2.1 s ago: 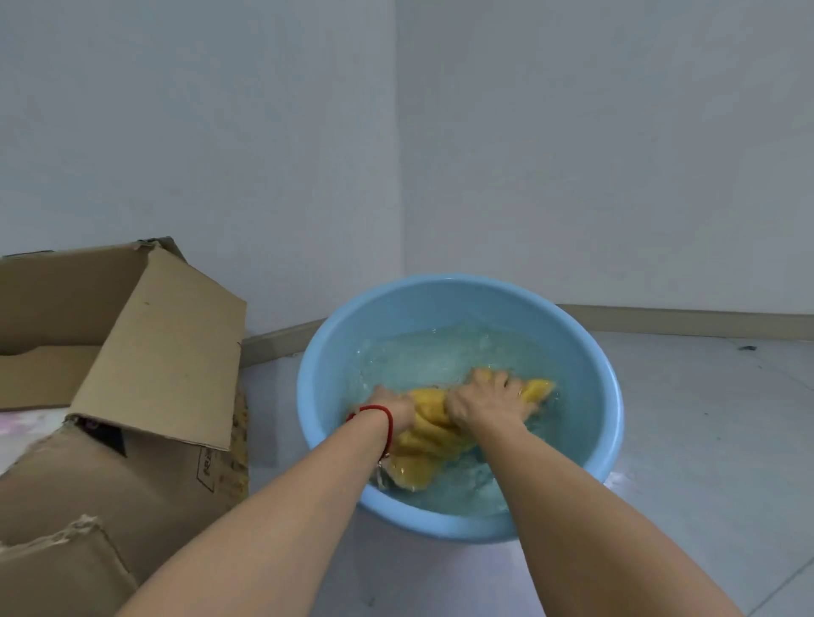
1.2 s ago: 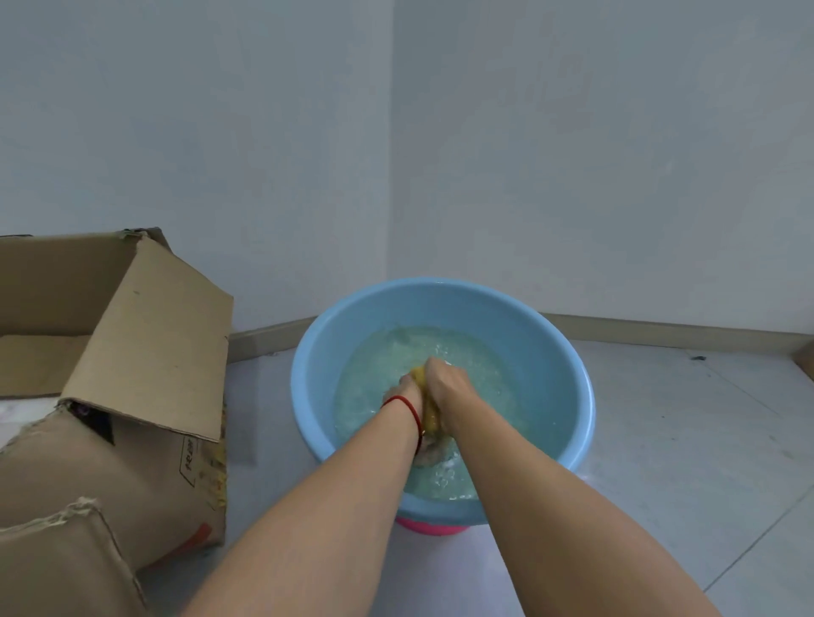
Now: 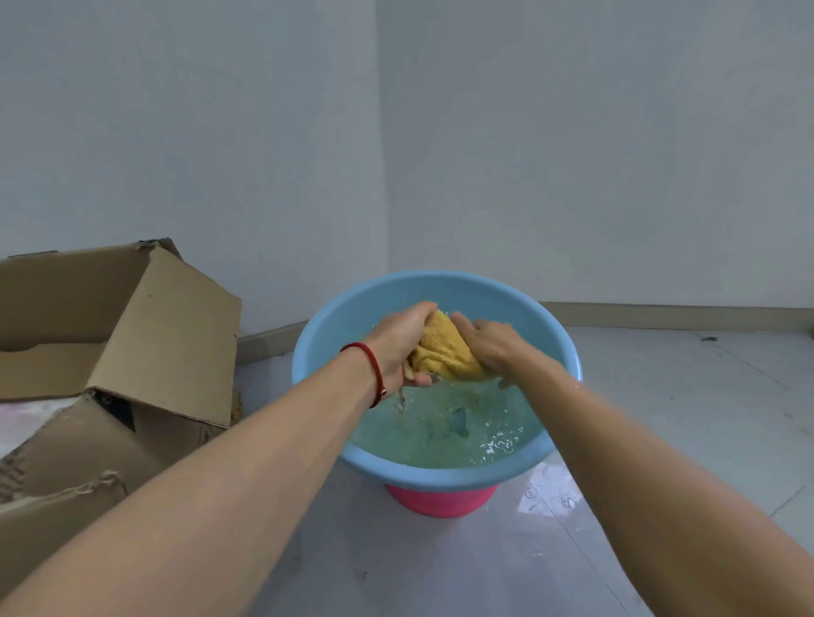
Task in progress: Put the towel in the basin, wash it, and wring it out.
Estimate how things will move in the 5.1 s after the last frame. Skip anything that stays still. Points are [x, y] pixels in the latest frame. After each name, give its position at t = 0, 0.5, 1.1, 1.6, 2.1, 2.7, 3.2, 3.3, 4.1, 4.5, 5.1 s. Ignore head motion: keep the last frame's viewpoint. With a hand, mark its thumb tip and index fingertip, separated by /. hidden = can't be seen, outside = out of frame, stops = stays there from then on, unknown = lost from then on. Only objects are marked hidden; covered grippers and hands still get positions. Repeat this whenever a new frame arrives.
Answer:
yellow towel: [443, 350] [443, 340] [466, 353] [426, 376] [443, 367] [429, 361] [425, 375] [432, 376] [434, 365] [427, 371] [430, 371]
left hand: [438, 311]/[442, 330] [430, 298]/[436, 306] [450, 363]/[461, 338] [403, 359]/[402, 359] [395, 354]/[410, 352] [403, 348]/[401, 348] [403, 396]/[403, 388] [393, 360]/[400, 359] [414, 349]/[413, 352] [427, 411]/[418, 410] [441, 408]/[425, 391]
right hand: [453, 317]/[461, 338] [447, 366]/[449, 338] [503, 308]/[487, 314] [434, 406]/[443, 395] [453, 351]/[443, 359] [427, 393]/[438, 387] [429, 417]/[435, 385] [430, 367]/[422, 382] [425, 393]/[443, 385] [436, 369]/[441, 356] [451, 367]/[445, 354]

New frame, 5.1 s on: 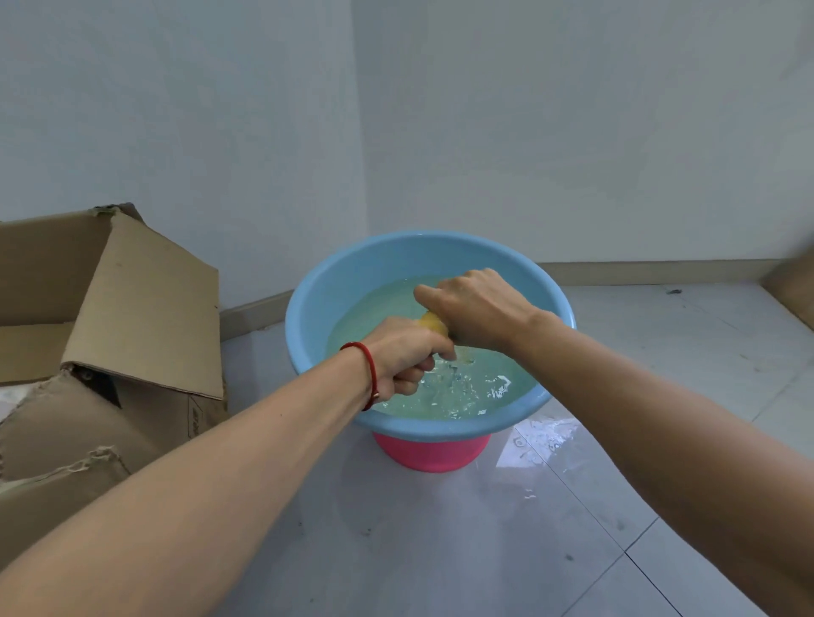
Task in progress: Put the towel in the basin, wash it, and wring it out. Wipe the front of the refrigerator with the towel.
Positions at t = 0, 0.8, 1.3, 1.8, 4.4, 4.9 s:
yellow towel: [434, 326] outside outside outside hidden hidden
left hand: [447, 361]/[431, 345] outside outside outside unknown
right hand: [452, 323]/[447, 309] outside outside unknown

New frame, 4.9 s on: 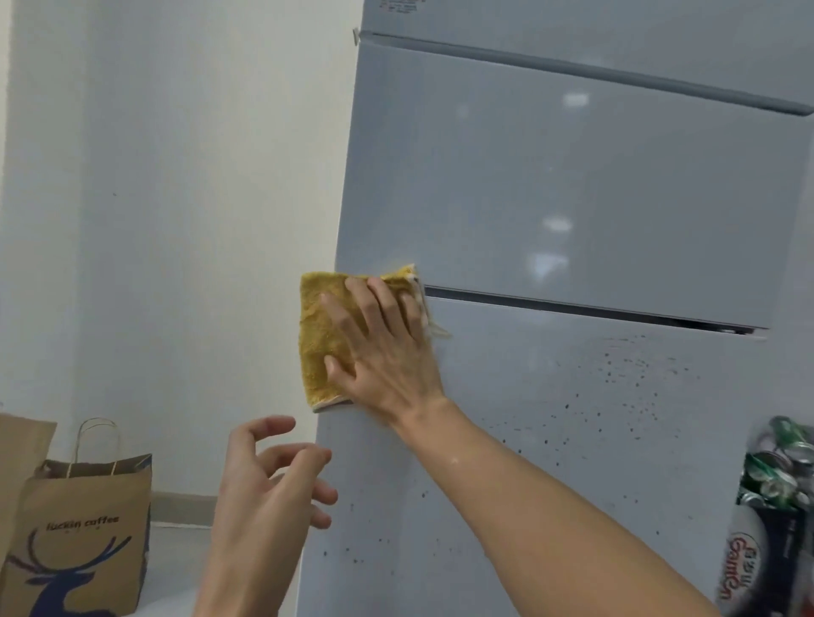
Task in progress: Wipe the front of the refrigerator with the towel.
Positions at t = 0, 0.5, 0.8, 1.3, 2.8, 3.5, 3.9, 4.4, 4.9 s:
yellow towel: [356, 333] [553, 344] [514, 349] [652, 371] [449, 342] [450, 372] [401, 417] [388, 433] [678, 444]
left hand: [317, 455]/[300, 424] [422, 484]/[411, 438] [452, 491]/[443, 447] [570, 438]/[585, 397] [297, 308]/[334, 312] [263, 452]/[312, 427] [271, 473]/[313, 448] [338, 482]/[354, 445] [502, 555]/[486, 465]
right hand: [337, 359]/[338, 299] [530, 343]/[552, 311] [495, 350]/[510, 304] [635, 364]/[700, 344] [386, 360]/[429, 292] [387, 372]/[432, 322] [381, 458]/[367, 397] [349, 475]/[349, 411] [645, 435]/[705, 420]

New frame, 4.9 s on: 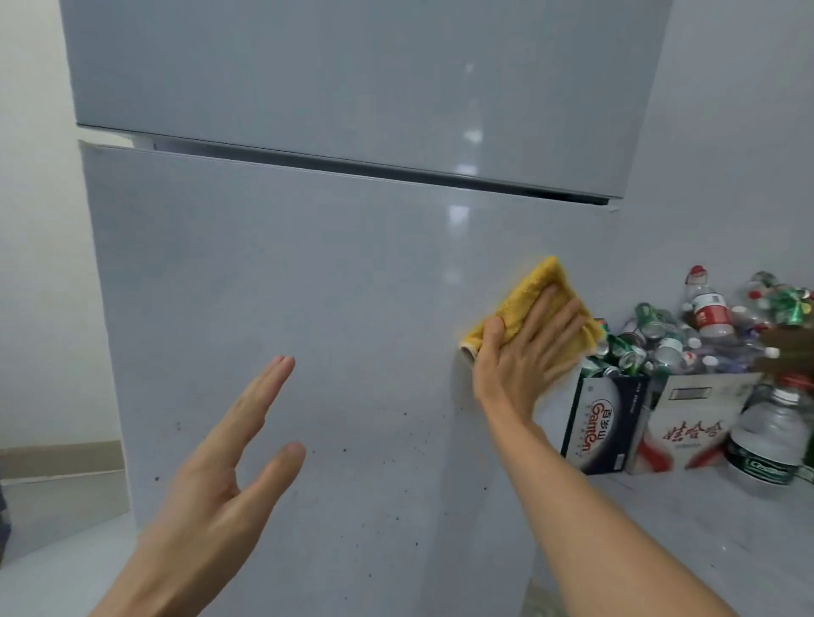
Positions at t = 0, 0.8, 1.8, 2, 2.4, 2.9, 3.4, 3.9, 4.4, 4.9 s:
yellow towel: [534, 318] [522, 370] [580, 267] [565, 251] [307, 273] [336, 375] [252, 429] [255, 433] [358, 440] [424, 429]
left hand: [305, 443]/[291, 349] [322, 452]/[335, 369] [402, 369]/[406, 289] [327, 385]/[340, 315] [90, 398]/[135, 386] [56, 455]/[90, 430] [83, 521]/[116, 499] [132, 547]/[126, 505] [164, 537]/[135, 470] [180, 530]/[142, 468]
right hand: [504, 312]/[561, 293] [484, 368]/[540, 339] [556, 258]/[610, 241] [529, 228]/[590, 215] [238, 296]/[265, 228] [301, 413]/[299, 350] [240, 479]/[208, 424] [222, 476]/[199, 417] [324, 469]/[325, 405] [402, 465]/[407, 408]

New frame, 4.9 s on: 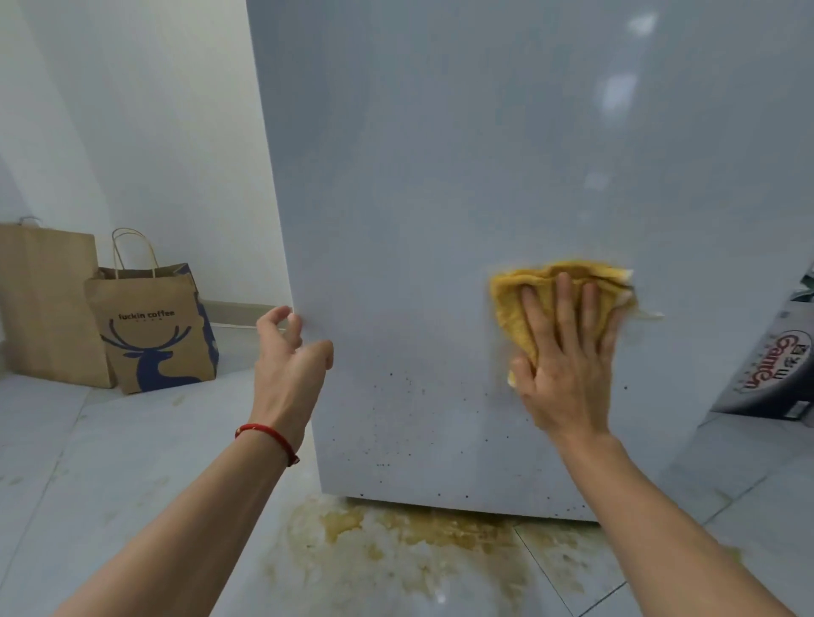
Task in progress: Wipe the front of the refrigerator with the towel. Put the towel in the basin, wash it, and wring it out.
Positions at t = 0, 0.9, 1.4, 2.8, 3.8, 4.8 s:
yellow towel: [560, 312] [700, 361] [715, 356] [737, 351] [294, 448] hidden
left hand: [328, 359]/[297, 307] [382, 385]/[372, 323] [375, 405]/[374, 342] [384, 380]/[378, 334] [208, 373]/[224, 362] unknown
right hand: [528, 346]/[542, 286] [691, 336]/[746, 349] [688, 344]/[747, 338] [707, 348]/[767, 327] [330, 408]/[305, 410] unknown

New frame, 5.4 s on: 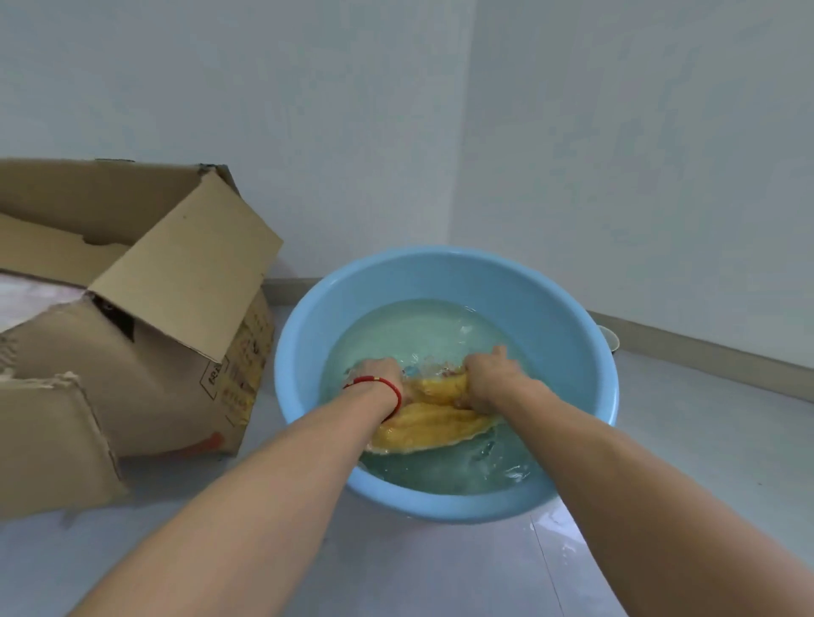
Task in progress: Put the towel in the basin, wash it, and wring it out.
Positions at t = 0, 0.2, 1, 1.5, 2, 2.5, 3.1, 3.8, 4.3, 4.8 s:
yellow towel: [432, 413] [430, 397] [426, 399] [415, 389] [427, 394] [429, 396] [434, 402] [464, 312] [462, 277] [474, 310]
left hand: [400, 392]/[383, 373] [391, 354]/[371, 361] [402, 343]/[393, 367] [387, 350]/[386, 370] [430, 362]/[435, 375] [398, 348]/[421, 369] [403, 360]/[425, 377] [456, 248]/[454, 267] [433, 267]/[461, 252] [460, 345]/[468, 327]
right hand: [460, 394]/[470, 375] [462, 370]/[480, 359] [426, 351]/[428, 356] [447, 337]/[463, 332] [422, 333]/[433, 348] [421, 346]/[423, 362] [440, 361]/[448, 368] [482, 284]/[485, 312] [468, 294]/[473, 278] [536, 285]/[488, 262]

